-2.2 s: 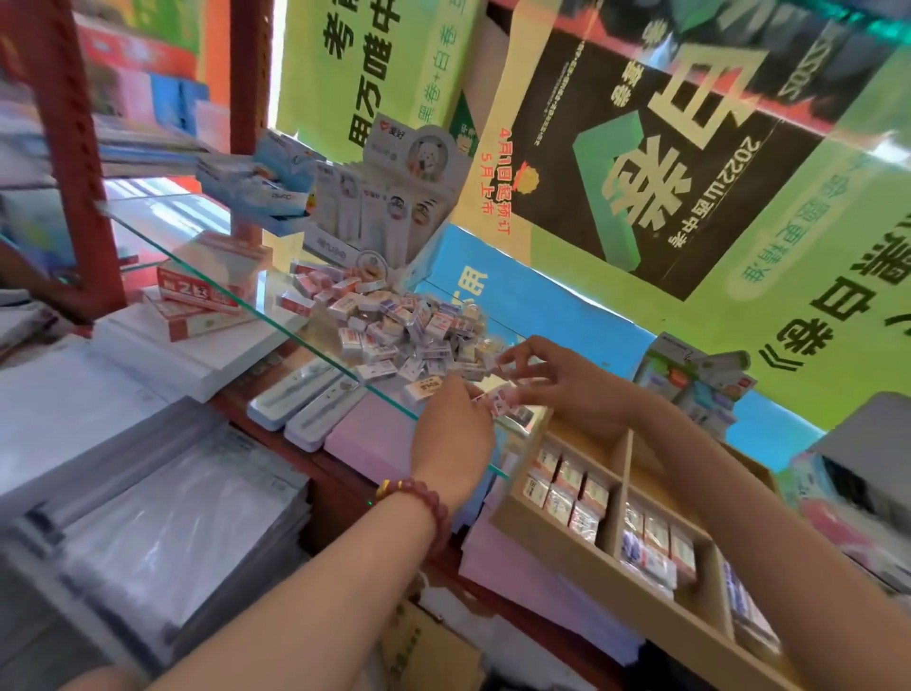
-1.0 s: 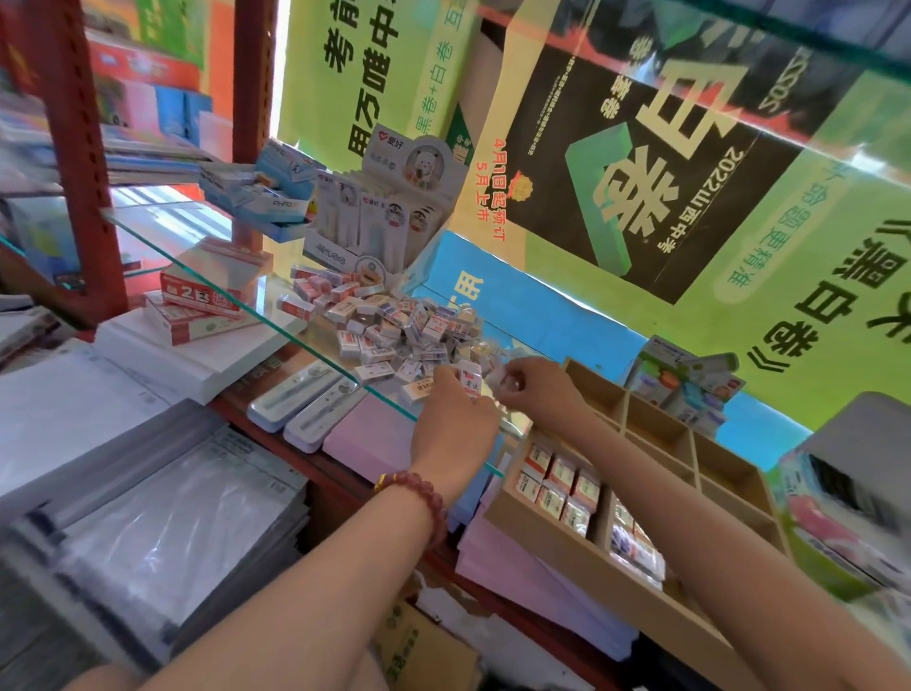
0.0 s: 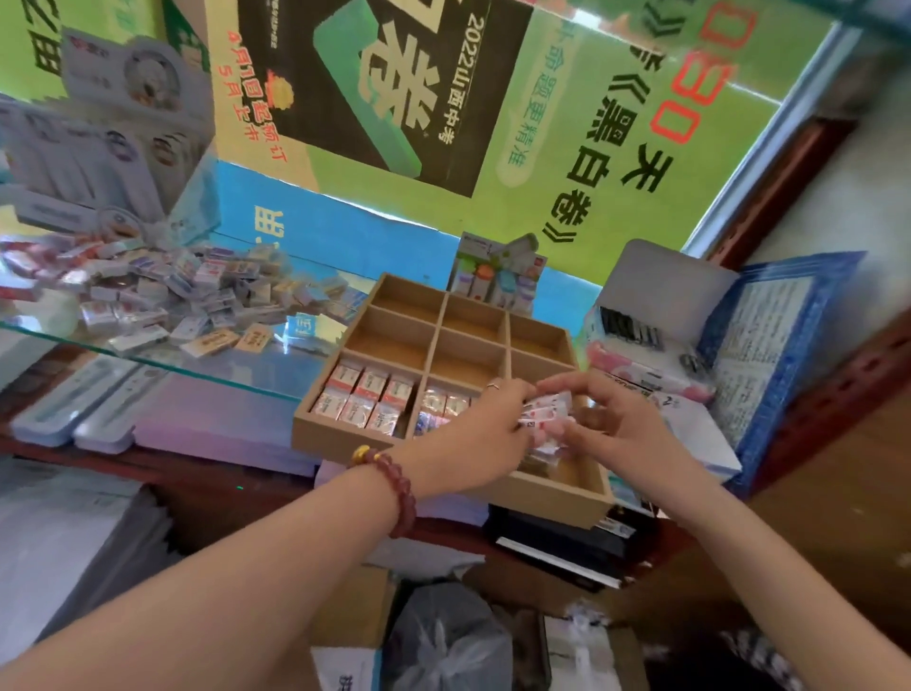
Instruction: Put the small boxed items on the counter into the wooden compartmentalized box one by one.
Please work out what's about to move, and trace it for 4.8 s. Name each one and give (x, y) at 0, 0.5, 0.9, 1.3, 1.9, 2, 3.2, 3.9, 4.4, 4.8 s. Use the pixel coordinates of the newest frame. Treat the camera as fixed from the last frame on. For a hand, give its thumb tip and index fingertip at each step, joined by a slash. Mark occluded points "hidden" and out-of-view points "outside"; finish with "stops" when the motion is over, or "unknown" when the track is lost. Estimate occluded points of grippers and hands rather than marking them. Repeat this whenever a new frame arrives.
bunch of blue-and-white boxed erasers: (545, 417) (576, 439) (563, 444) (572, 453) (547, 460) stops
left hand: (549, 423)/(545, 388) (579, 439)/(561, 405) (547, 454)/(553, 417) (559, 460)/(552, 420) (514, 480)/(529, 434) (515, 482)/(529, 435) (523, 483)/(545, 470) (520, 481)/(529, 461) (530, 471)/(524, 466) (521, 431)/(532, 434)
right hand: (544, 427)/(536, 390) (581, 445)/(573, 417) (557, 459)/(568, 423) (570, 457)/(566, 431) (549, 452)/(565, 457) (545, 453)/(563, 462) (553, 461)/(558, 440) (571, 446)/(563, 448) (552, 473)/(563, 455) (561, 449)/(574, 455)

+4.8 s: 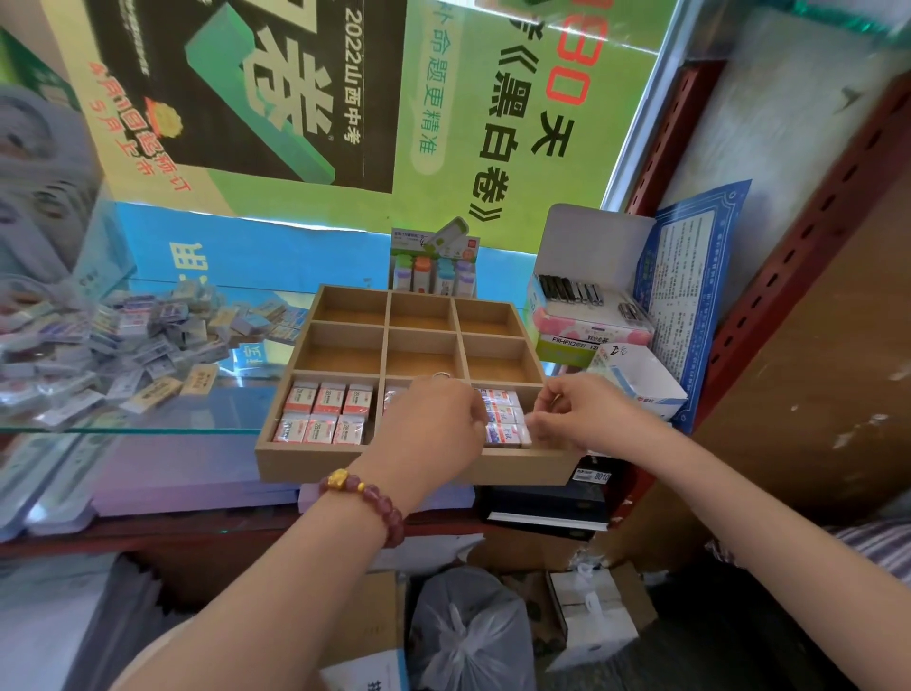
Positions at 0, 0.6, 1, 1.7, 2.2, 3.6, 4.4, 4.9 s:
bunch of blue-and-white boxed erasers: (505, 430) (476, 437) (476, 437) (476, 437) (476, 437) (476, 437) hidden hidden
small stack of blue-and-white boxed erasers: hidden hidden hidden (227, 332) (200, 334) (172, 347) (115, 398) (125, 406)
left hand: (479, 410)/(492, 410) (284, 371)/(283, 373) (179, 421)/(197, 406) (160, 425)/(187, 416) (158, 421)/(187, 416) (186, 355)/(213, 356) (94, 371)/(160, 353) (124, 384)/(168, 364)
right hand: (521, 417)/(535, 420) (300, 309)/(298, 316) (268, 342)/(236, 298) (235, 346)/(224, 326) (205, 334)/(220, 325) (204, 343)/(181, 338) (278, 348)/(277, 331) (241, 320)/(258, 305)

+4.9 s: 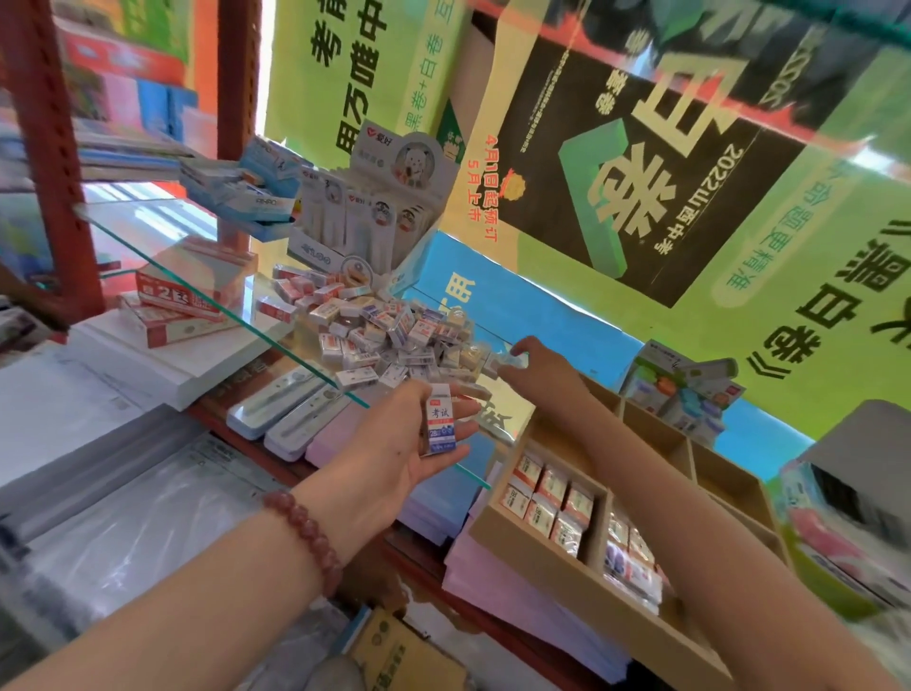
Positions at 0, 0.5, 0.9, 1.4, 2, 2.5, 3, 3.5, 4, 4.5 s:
small stack of blue-and-white boxed erasers: (440, 419) (684, 558) (851, 678) outside (807, 674) (798, 663) (799, 661) (812, 677) stops
blue-and-white boxed eraser: hidden hidden hidden hidden hidden hidden hidden (598, 400) (525, 373) (497, 367)
left hand: (431, 393)/(467, 392) (675, 514)/(689, 540) (833, 638)/(839, 645) (841, 655)/(828, 639) (753, 636)/(780, 624) (751, 639)/(778, 623) (724, 628)/(755, 625) (664, 560)/(706, 570) (436, 456)/(486, 478) (435, 428)/(475, 445)
right hand: (499, 367)/(513, 359) (638, 542)/(638, 510) outside/(832, 607) outside/(863, 613) outside/(777, 604) (770, 686)/(784, 597) (774, 681)/(785, 595) (760, 543)/(757, 510) (524, 388)/(521, 368) (514, 381)/(520, 378)

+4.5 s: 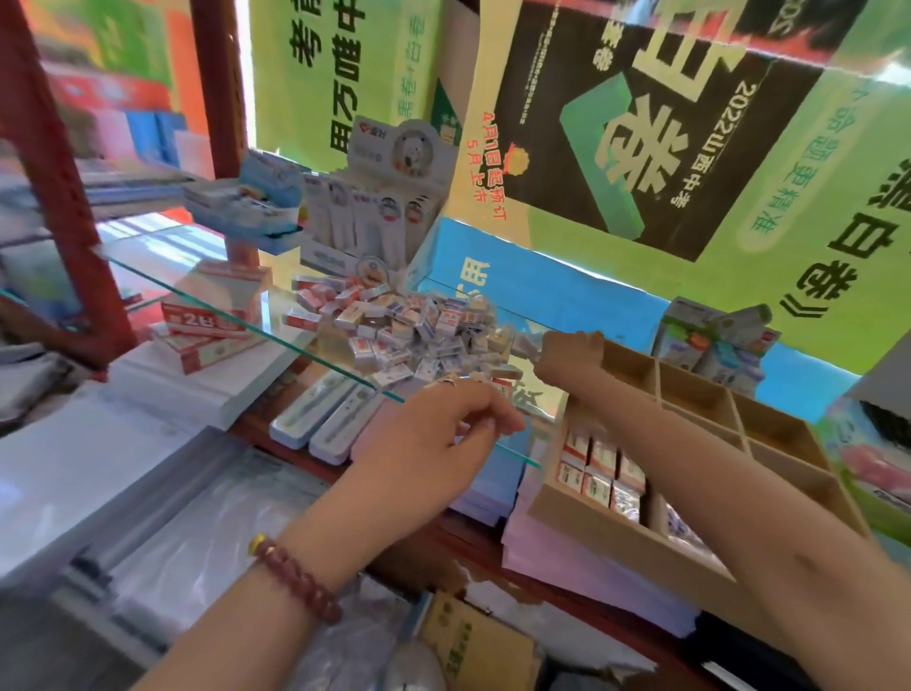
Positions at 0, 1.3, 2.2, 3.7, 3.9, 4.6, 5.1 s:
blue-and-white boxed eraser: (527, 346) outside (900, 610) (885, 588) (885, 588) (885, 588) hidden
left hand: (486, 417)/(530, 429) (890, 611)/(906, 594) (906, 626)/(908, 586) (566, 514)/(580, 491) (571, 518)/(582, 510) (431, 411)/(451, 418) (441, 421)/(464, 429)
right hand: (544, 358)/(549, 354) outside outside (666, 550)/(656, 519) (673, 561)/(656, 538) (518, 422)/(493, 378) (489, 426)/(488, 383)

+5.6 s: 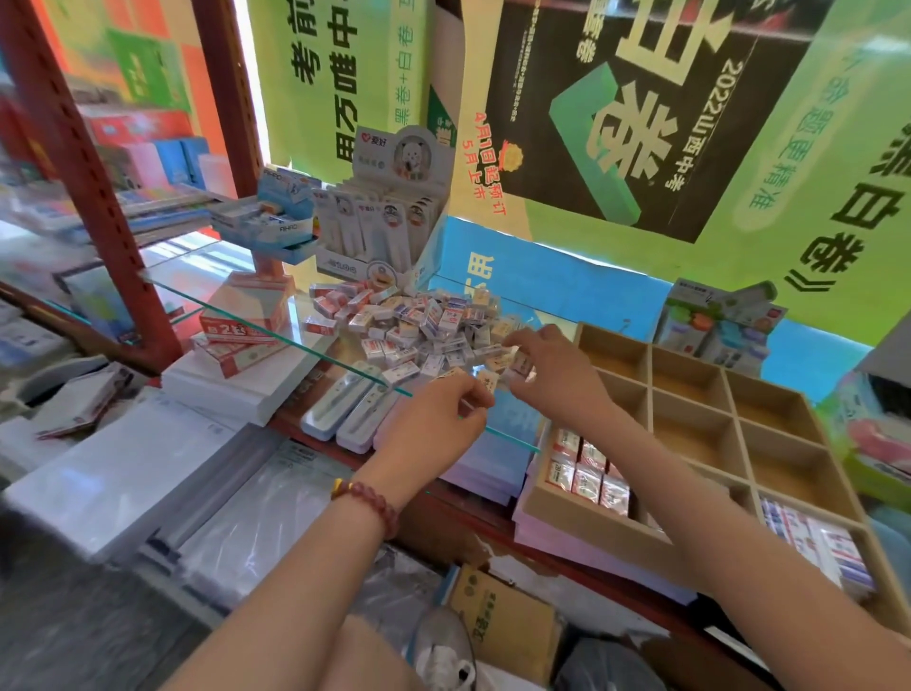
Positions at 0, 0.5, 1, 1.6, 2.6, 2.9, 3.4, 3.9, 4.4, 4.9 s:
red-and-white boxed eraser: (521, 365) (658, 455) (762, 501) (743, 502) (741, 513) stops
left hand: (481, 405)/(496, 406) (658, 467)/(648, 438) (720, 525)/(745, 498) (720, 525)/(740, 498) (718, 525)/(738, 498) (698, 505)/(741, 477) (623, 398)/(642, 405) (726, 368)/(740, 385) (477, 390)/(493, 403) (458, 387)/(457, 366)
right hand: (505, 371)/(504, 343) (650, 446)/(676, 463) (742, 493)/(754, 473) (728, 487)/(737, 488) (728, 518)/(747, 508) (786, 508)/(775, 503) (693, 497)/(680, 498) (683, 499)/(673, 498) (614, 378)/(611, 380) (484, 406)/(491, 377)

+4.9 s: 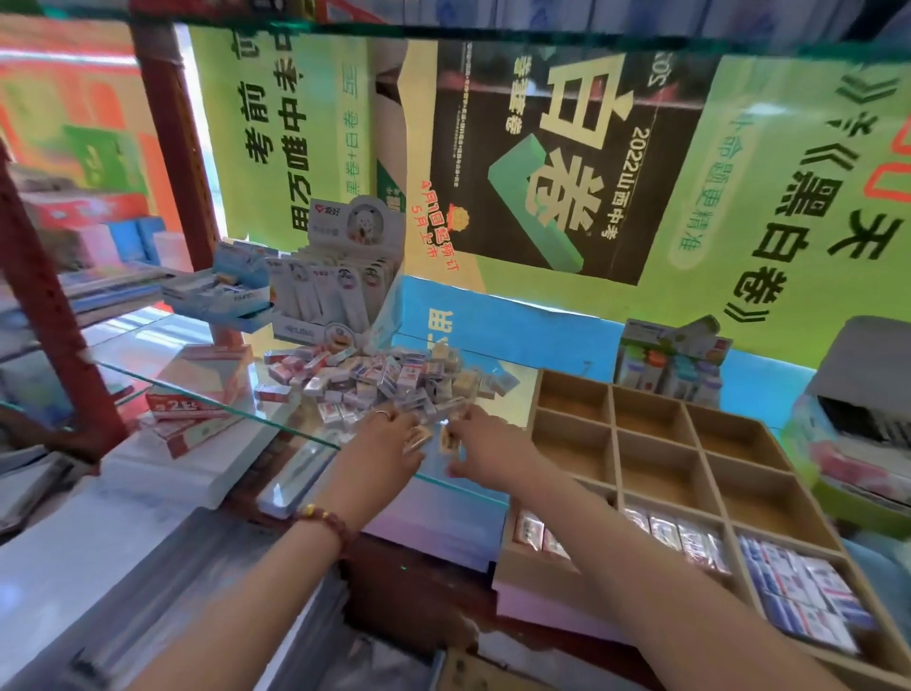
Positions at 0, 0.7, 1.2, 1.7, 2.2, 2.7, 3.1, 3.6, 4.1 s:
tan wrapped eraser: (416, 437) (429, 453) (429, 451) (429, 453) (430, 451) (429, 457) (438, 456) (446, 456) (501, 417)
tan wrapped eraser: (448, 439) (461, 446) (455, 447) (449, 448) (444, 449) (433, 458) (442, 455) (449, 456) (504, 418)
left hand: (419, 445)/(417, 424) (426, 450)/(422, 416) (449, 461)/(429, 421) (446, 460)/(440, 431) (440, 473)/(409, 395) (440, 488)/(417, 413) (438, 485)/(431, 427) (436, 482)/(443, 439) (469, 464)/(474, 429)
right hand: (448, 464)/(454, 432) (470, 457)/(450, 425) (470, 438)/(454, 391) (456, 442)/(468, 412) (431, 478)/(419, 423) (437, 481)/(422, 424) (428, 484)/(416, 445) (435, 475)/(431, 449) (488, 439)/(486, 387)

